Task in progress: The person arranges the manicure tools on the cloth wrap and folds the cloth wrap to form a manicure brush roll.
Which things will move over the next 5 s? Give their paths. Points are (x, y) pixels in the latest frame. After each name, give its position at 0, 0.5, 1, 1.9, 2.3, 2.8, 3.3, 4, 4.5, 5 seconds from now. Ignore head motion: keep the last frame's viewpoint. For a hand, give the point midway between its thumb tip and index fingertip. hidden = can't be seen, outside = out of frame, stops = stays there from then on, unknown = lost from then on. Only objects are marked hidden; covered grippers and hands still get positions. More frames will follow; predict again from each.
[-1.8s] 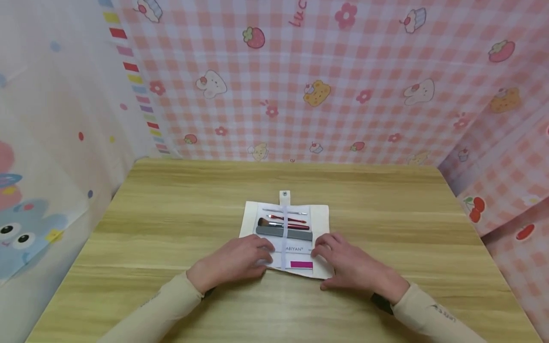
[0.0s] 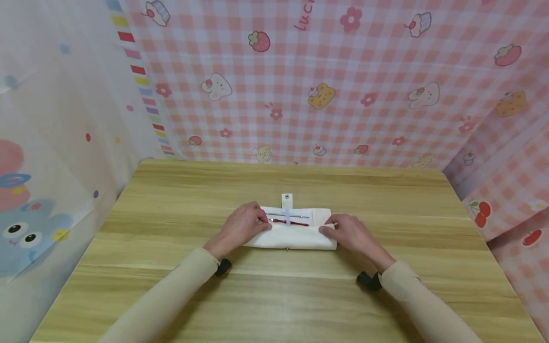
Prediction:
left hand: (269, 225) (269, 223) (269, 239) (268, 229) (265, 220) (267, 225) (274, 234) stops
right hand: (319, 225) (319, 227) (321, 225) (318, 236) (314, 225) (310, 219) (306, 217) (283, 216) (285, 223) (284, 226)

